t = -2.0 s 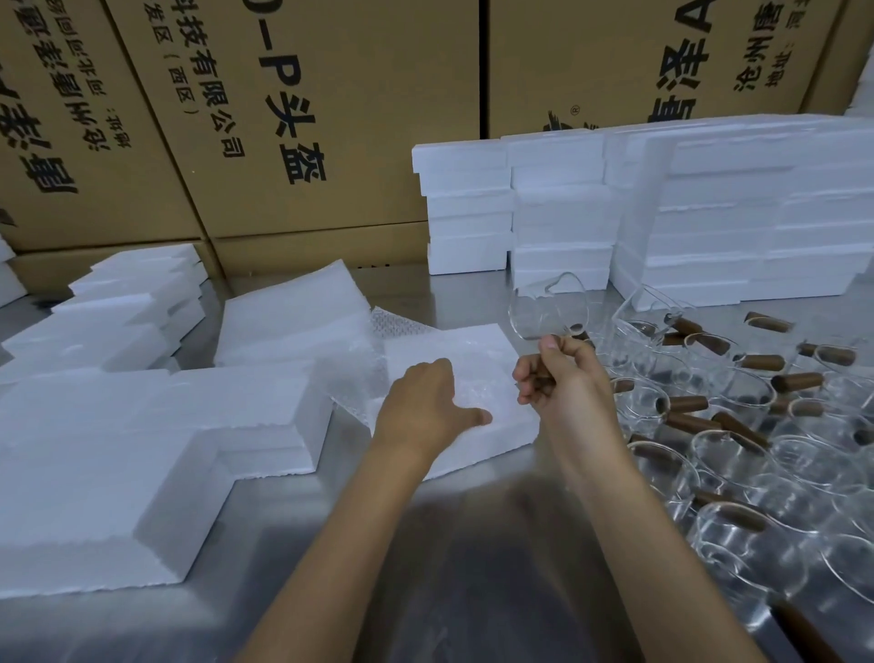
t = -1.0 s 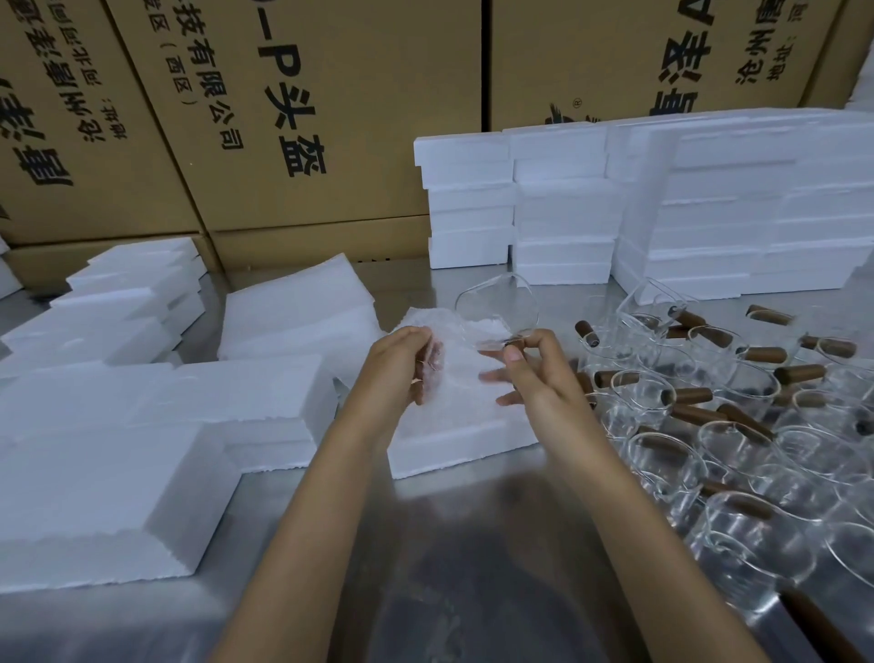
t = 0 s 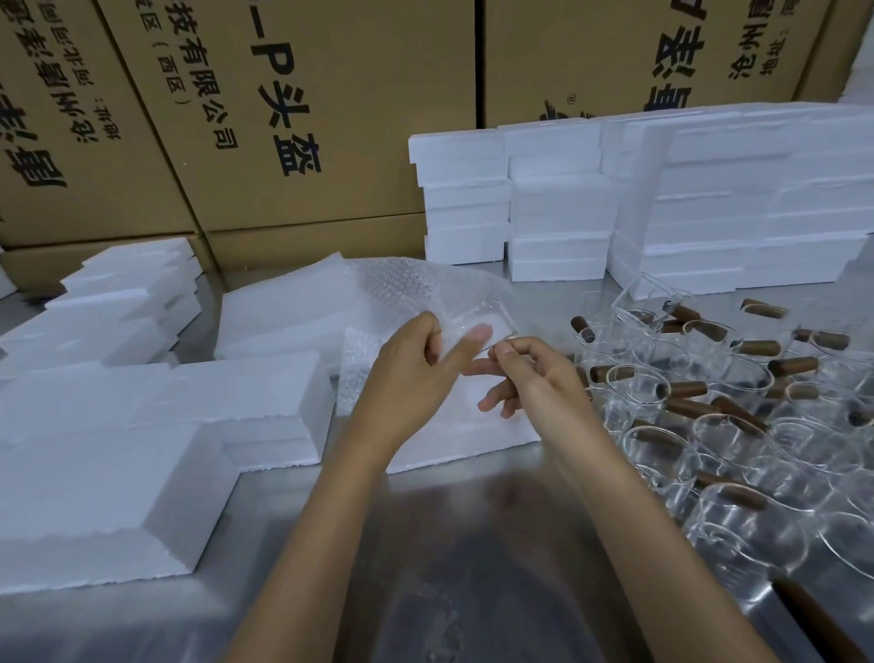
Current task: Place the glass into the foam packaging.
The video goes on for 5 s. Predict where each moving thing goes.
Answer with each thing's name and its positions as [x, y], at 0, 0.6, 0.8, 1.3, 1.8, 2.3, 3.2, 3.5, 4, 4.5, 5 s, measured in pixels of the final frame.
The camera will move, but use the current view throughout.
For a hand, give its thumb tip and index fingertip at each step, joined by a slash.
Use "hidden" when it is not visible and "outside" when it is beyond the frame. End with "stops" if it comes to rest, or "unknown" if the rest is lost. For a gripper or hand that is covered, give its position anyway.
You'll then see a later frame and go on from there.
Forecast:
glass cup with wooden handle: [475, 335] [485, 336] [512, 325] [526, 305] [519, 310] [491, 319] [390, 342] [439, 375] [481, 476] [478, 490] [487, 487]
bubble wrap bag: [423, 314] [435, 297] [472, 291] [533, 324] [524, 328] [513, 351] [428, 291] [475, 313] [489, 436] [482, 470] [487, 477]
left hand: [483, 327]/[432, 359] [447, 347]/[465, 346] [471, 366]/[492, 371] [500, 402]/[523, 407] [412, 301]/[416, 284] [453, 303]/[461, 294] [401, 320]/[397, 296] [460, 395]/[412, 347] [471, 448]/[459, 433] [474, 464]/[468, 424] [478, 455]/[476, 450]
right hand: [499, 344]/[490, 354] [496, 352]/[497, 363] [517, 347]/[506, 347] [507, 377]/[495, 352] [504, 353]/[481, 342] [504, 351]/[477, 347] [449, 383]/[450, 350] [497, 347]/[485, 347] [522, 428]/[505, 420] [495, 463]/[484, 437] [531, 449]/[520, 452]

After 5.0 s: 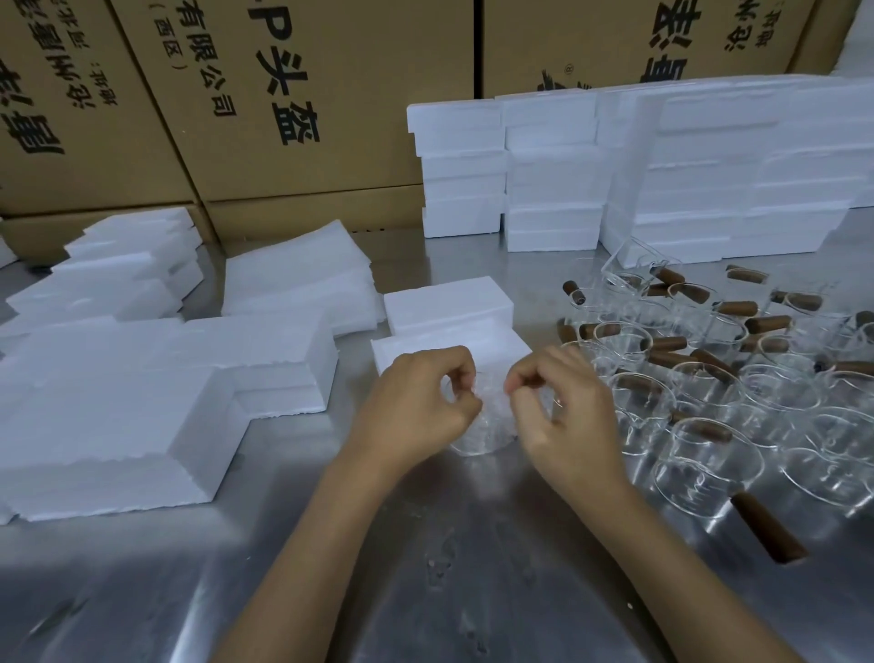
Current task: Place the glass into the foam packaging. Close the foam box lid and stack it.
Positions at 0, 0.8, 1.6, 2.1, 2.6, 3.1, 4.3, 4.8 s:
glass cup with wooden handle: [481, 421] [477, 425] [461, 353] [446, 346] [441, 350] [439, 352] [438, 354] hidden
bubble wrap bag: [481, 413] [477, 422] [471, 352] [450, 346] [444, 351] [443, 352] [445, 353] hidden
white foam box lid: [447, 303] [447, 303] [447, 303] [447, 303] [447, 303] [447, 303] [456, 282] [456, 327]
left hand: [472, 396]/[471, 390] [445, 422]/[479, 424] [477, 372]/[449, 313] [455, 359]/[445, 306] [447, 362]/[440, 312] [452, 362]/[440, 316] [390, 278]/[403, 282] [403, 301]/[371, 305]
right hand: [521, 385]/[510, 389] [525, 415]/[488, 410] [513, 371]/[520, 323] [482, 324]/[474, 315] [480, 337]/[467, 337] [483, 334]/[471, 333] [498, 266]/[506, 253] [487, 285]/[516, 289]

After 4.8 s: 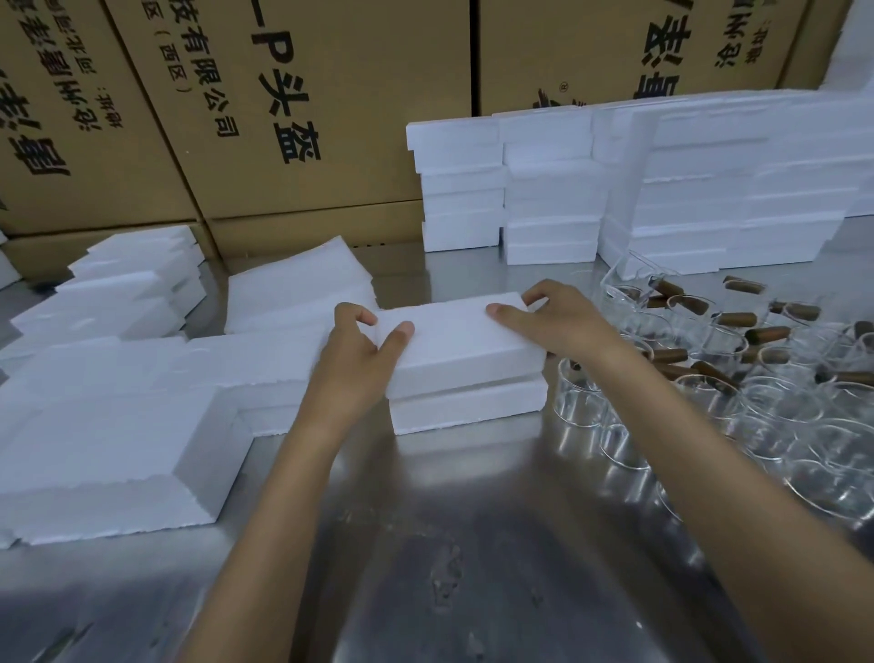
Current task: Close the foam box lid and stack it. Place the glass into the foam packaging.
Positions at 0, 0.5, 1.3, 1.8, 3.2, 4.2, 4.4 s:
white foam box base: [467, 402] [467, 402] [469, 398] [466, 405] [169, 365] [175, 373] [175, 373]
white foam box lid: [459, 344] [465, 348] [461, 354] [458, 356] [170, 309] [167, 321] [167, 321]
left hand: [406, 318]/[374, 322] [409, 321]/[398, 320] [406, 334]/[393, 327] [399, 334]/[382, 323] [140, 256]/[143, 269] [474, 242]/[458, 223] [509, 230]/[488, 210]
right hand: [489, 300]/[517, 304] [499, 308]/[528, 329] [491, 312]/[520, 316] [489, 319]/[530, 350] [225, 275]/[263, 328] [517, 229]/[519, 232] [577, 200]/[590, 200]

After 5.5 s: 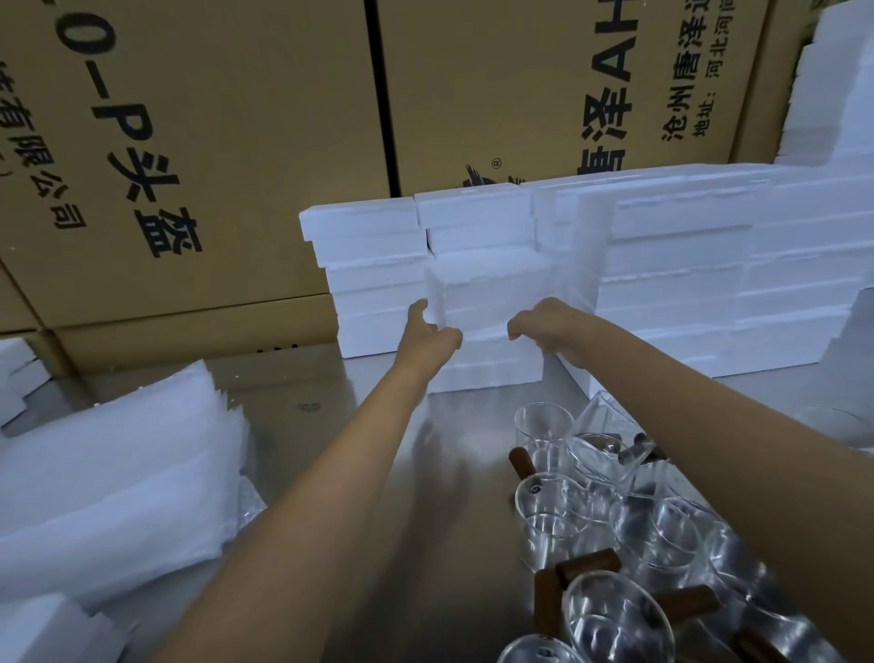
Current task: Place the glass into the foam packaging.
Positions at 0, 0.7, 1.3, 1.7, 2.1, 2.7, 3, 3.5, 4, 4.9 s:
white foam box base: [488, 312] [461, 321] [331, 654] outside stops
white foam box lid: [489, 273] [458, 278] [294, 601] [311, 525] [331, 552] [341, 550] [332, 568] outside stops
closed white foam box: [485, 361] [456, 376] stops
glass cup with wooden handle: [606, 431] [606, 431] [606, 431] [606, 431] [606, 431] [604, 434] [603, 441] [253, 507] [200, 563] [257, 583]
left hand: [455, 340]/[426, 302] [418, 301]/[392, 281] [238, 587]/[201, 529] [208, 534]/[194, 496] [263, 546]/[247, 522] [272, 520]/[256, 479] [269, 519]/[265, 474] [251, 616]/[280, 505] [170, 609]/[253, 559] outside/[183, 559]
right hand: [508, 334]/[524, 325] [512, 318]/[517, 300] [410, 628]/[458, 612] [414, 554]/[451, 474] [454, 537]/[454, 539] [655, 430]/[612, 427] [610, 434]/[618, 450] [204, 540]/[197, 577] outside/[187, 634] outside/[270, 580]

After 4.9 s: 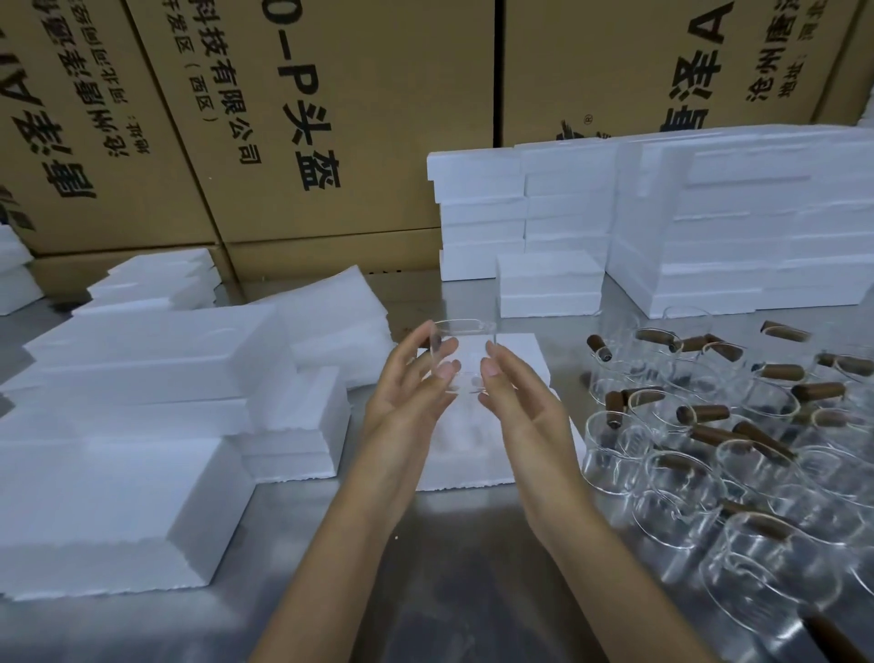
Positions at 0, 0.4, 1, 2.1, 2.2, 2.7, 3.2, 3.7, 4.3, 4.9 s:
glass cup with wooden handle: [463, 354] [511, 364] [463, 382] [464, 359] [467, 361] [530, 333] [550, 327] [592, 308] [561, 319] [470, 355]
bubble wrap bag: hidden hidden hidden hidden hidden hidden [349, 319] [447, 374] [414, 391] [448, 368]
left hand: [464, 364]/[444, 323] [532, 411]/[426, 302] [454, 404]/[476, 349] [483, 385]/[446, 340] [491, 389]/[448, 342] [412, 325]/[404, 291] [344, 311]/[349, 316] [454, 375]/[455, 392] [481, 394]/[474, 412] [400, 352]/[414, 357]
right hand: [481, 363]/[481, 343] [502, 356]/[506, 354] [511, 355]/[502, 362] [505, 372]/[491, 382] [511, 368]/[495, 390] [531, 369]/[527, 371] [546, 362]/[546, 366] [585, 348]/[584, 354] [563, 357]/[557, 360] [498, 395]/[501, 392]

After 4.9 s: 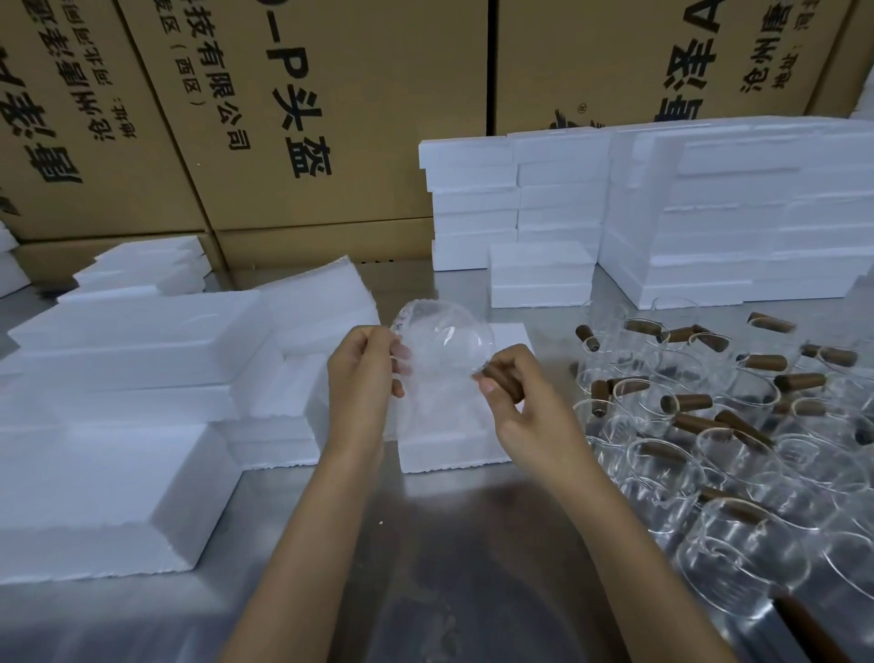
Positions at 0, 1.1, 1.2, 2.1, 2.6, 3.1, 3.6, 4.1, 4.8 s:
glass cup with wooden handle: [455, 342] [530, 321] [514, 321] [387, 325] [448, 354] [443, 409] [449, 453] [440, 459] [437, 465]
bubble wrap bag: [434, 355] [557, 375] [544, 380] [442, 301] [504, 332] [462, 384] [453, 443] [440, 451] [437, 461]
left hand: [387, 340]/[401, 344] [440, 320]/[452, 304] [438, 303]/[426, 275] [377, 287]/[407, 284] [455, 352]/[435, 332] [461, 425]/[460, 375] [459, 443]/[454, 429] [440, 465]/[443, 411] [444, 449]/[433, 432]
right hand: [483, 382]/[486, 380] [502, 376]/[488, 356] [482, 369]/[467, 355] [559, 363]/[560, 318] [490, 354]/[488, 362] [464, 392]/[476, 402] [457, 434]/[500, 437] [443, 437]/[465, 455] [454, 423]/[454, 454]

